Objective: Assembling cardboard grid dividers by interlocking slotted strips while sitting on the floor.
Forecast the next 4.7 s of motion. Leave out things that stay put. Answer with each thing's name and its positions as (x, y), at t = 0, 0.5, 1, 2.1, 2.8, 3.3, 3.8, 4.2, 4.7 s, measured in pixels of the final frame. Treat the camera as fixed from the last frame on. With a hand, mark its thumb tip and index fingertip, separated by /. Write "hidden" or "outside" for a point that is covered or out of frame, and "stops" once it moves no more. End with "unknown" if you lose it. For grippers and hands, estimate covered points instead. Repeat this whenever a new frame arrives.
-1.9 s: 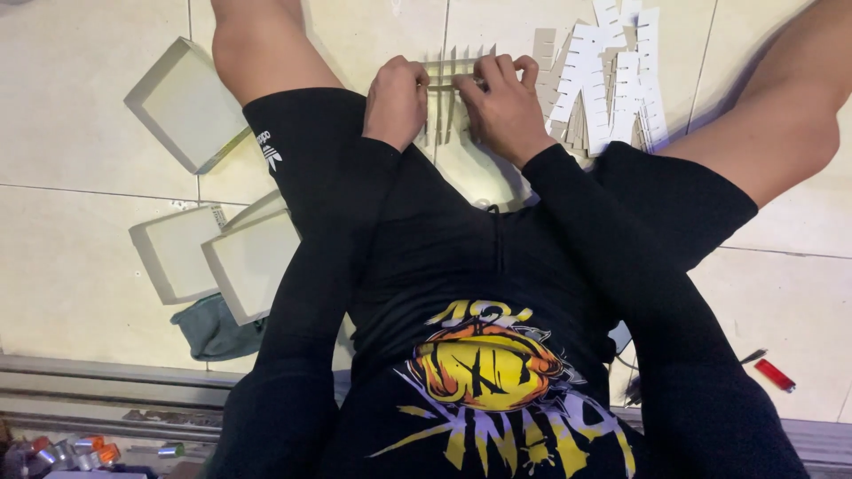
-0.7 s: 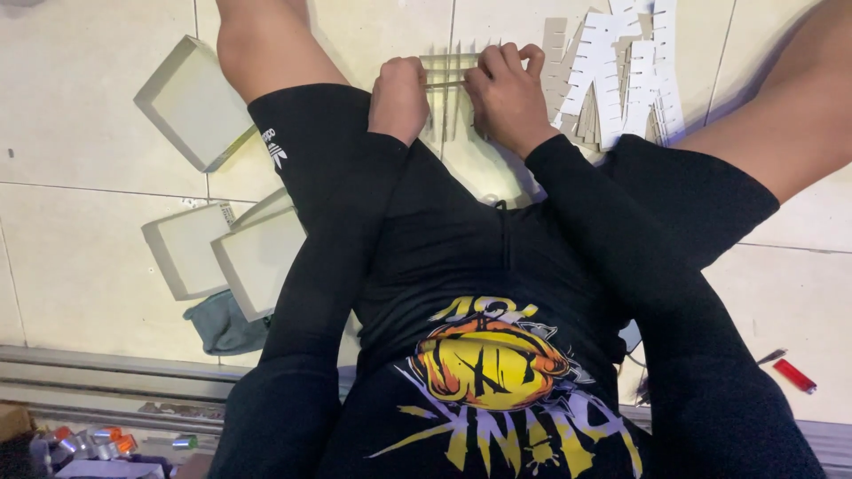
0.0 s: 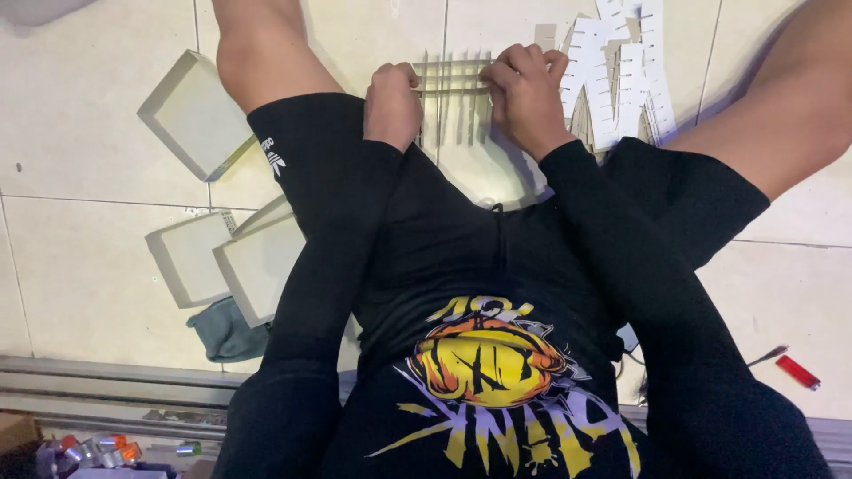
left hand: (395, 97)/(416, 91) (429, 96)/(411, 109) (434, 111)/(410, 109) (396, 95)/(421, 87) (396, 104)/(416, 107) (398, 101)/(416, 103) (397, 107)/(415, 108) (402, 104)/(417, 106) (393, 107)/(413, 109)
right hand: (494, 81)/(485, 80) (582, 80)/(578, 86) (559, 87)/(580, 67) (479, 95)/(471, 89) (479, 105)/(462, 87) (499, 98)/(477, 88) (499, 97)/(486, 95) (500, 96)/(487, 94) (497, 101)/(501, 104)

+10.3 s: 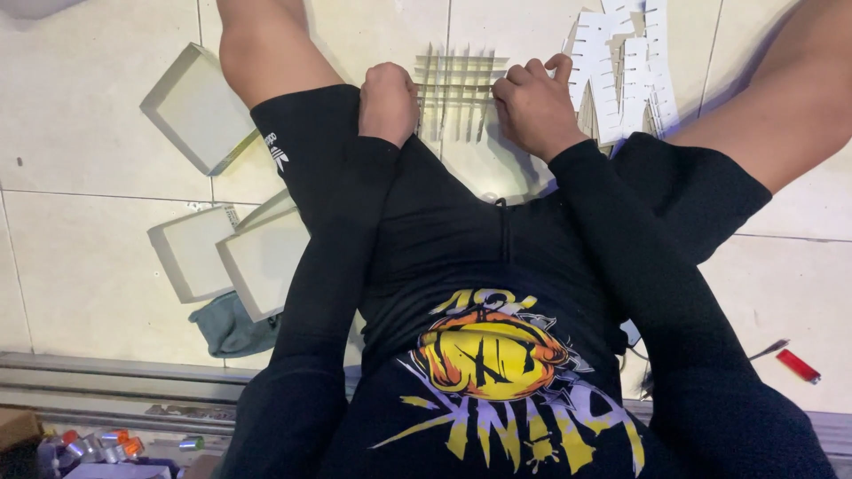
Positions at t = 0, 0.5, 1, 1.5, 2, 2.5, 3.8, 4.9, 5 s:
left hand: (396, 99)/(412, 105) (398, 100)/(414, 106) (401, 99)/(415, 105) (401, 99)/(413, 107) (400, 99)/(412, 108) (401, 99)/(413, 105) (399, 99)/(408, 106) (394, 108)/(413, 83) (398, 111)/(408, 77)
right hand: (500, 94)/(505, 99) (501, 95)/(503, 97) (497, 96)/(499, 102) (494, 96)/(498, 102) (494, 98)/(497, 103) (498, 101)/(501, 105) (462, 133)/(441, 122) (476, 129)/(482, 122) (479, 139)/(503, 135)

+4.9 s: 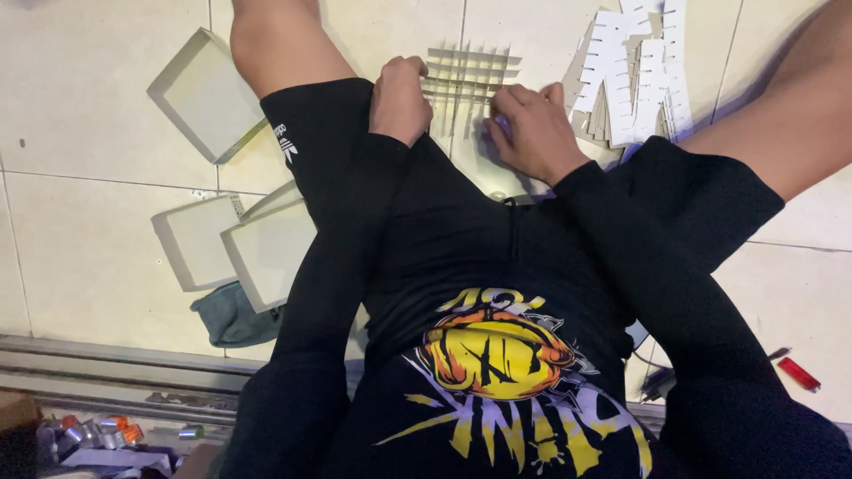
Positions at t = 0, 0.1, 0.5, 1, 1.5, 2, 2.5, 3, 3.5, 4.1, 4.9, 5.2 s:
cardboard divider grid: (469, 89) (468, 91) (470, 89) (470, 89) (469, 89) (467, 92) (466, 96) (466, 98) (469, 94) (486, 59) (483, 63) (481, 63)
slotted cardboard strip: (463, 97) (468, 98) (468, 98) (468, 98) (469, 98) (467, 101) (464, 103) (463, 105) (467, 101) (488, 66) stops
left hand: (405, 104)/(425, 80) (409, 107)/(421, 73) (422, 103)/(422, 107) (431, 82)/(419, 75) (431, 86)/(417, 75) (416, 110)/(415, 76) (421, 115)/(413, 81) (425, 104)/(422, 90) (432, 102)/(424, 72) (456, 83)/(451, 34) (461, 93)/(440, 38) (453, 88)/(431, 30)
right hand: (487, 127)/(494, 121) (490, 138)/(515, 135) (489, 145)/(505, 144) (530, 118)/(531, 120) (515, 99)/(510, 99) (523, 100)/(516, 108) (525, 114)/(515, 112) (516, 116)/(513, 114) (519, 110)/(517, 111) (549, 72)/(544, 59) (586, 92)/(590, 100) (559, 102)/(604, 82)

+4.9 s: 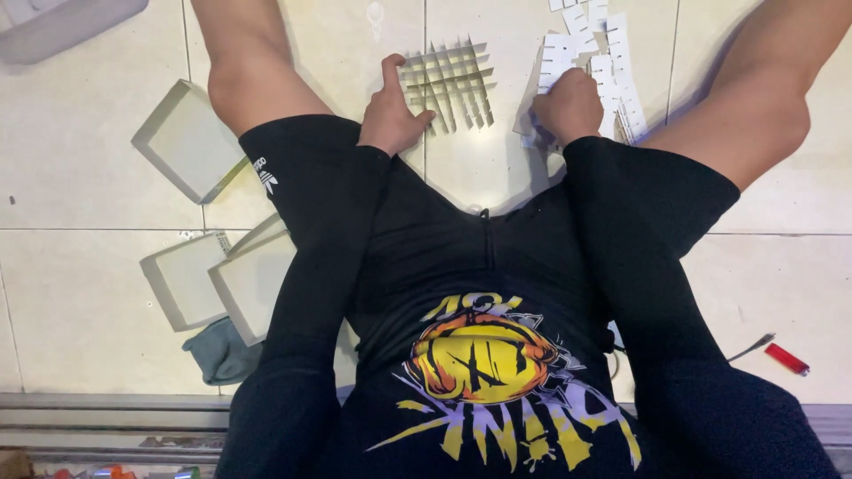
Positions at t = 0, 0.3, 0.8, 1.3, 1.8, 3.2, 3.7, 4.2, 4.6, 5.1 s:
slotted cardboard strip: hidden hidden hidden hidden (599, 97) (455, 96) stops
left hand: (431, 114)/(406, 66) (423, 110)/(397, 59) (416, 93)/(391, 45) (420, 96)/(411, 56) (417, 93)/(409, 56) (418, 100)/(425, 93) (412, 103)/(422, 98) (412, 104)/(422, 100) (411, 104)/(424, 102) (409, 108)/(424, 109)
right hand: (548, 104)/(552, 111) (525, 116)/(564, 94) (580, 102)/(583, 94) (562, 118)/(583, 79) (605, 83)/(615, 89) (496, 80)/(491, 82) (495, 85)/(487, 88) stops

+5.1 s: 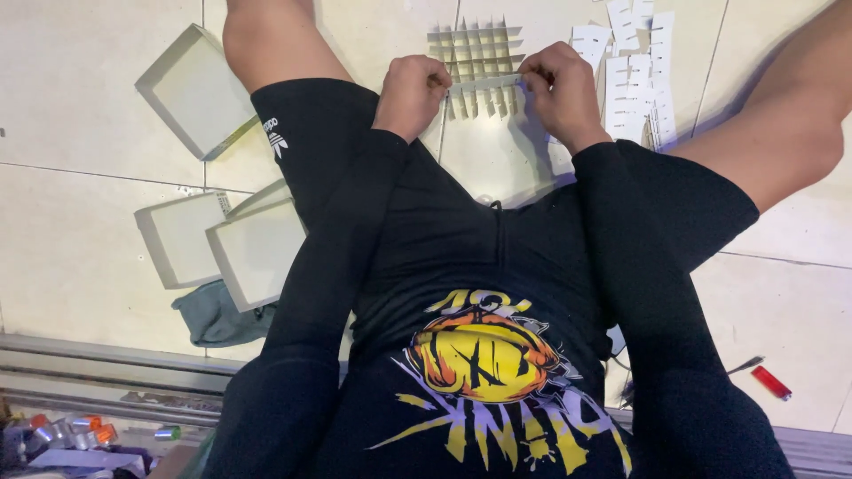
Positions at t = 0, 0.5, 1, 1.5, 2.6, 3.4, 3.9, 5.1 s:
slotted cardboard strip: hidden hidden hidden hidden (578, 59) (493, 88) (488, 94) (483, 98)
left hand: (436, 84)/(452, 87) (438, 83)/(450, 85) (438, 85)/(450, 86) (443, 87)/(450, 89) (461, 93)/(469, 90) (479, 90)/(475, 77) (450, 93)/(450, 90) (443, 103)/(448, 102)
right hand: (533, 75)/(522, 76) (531, 82)/(521, 81) (529, 83)/(520, 82) (528, 87)/(520, 88) (573, 83)/(586, 88) (524, 75)/(520, 77) (535, 83)/(522, 86) (532, 92)/(516, 94)

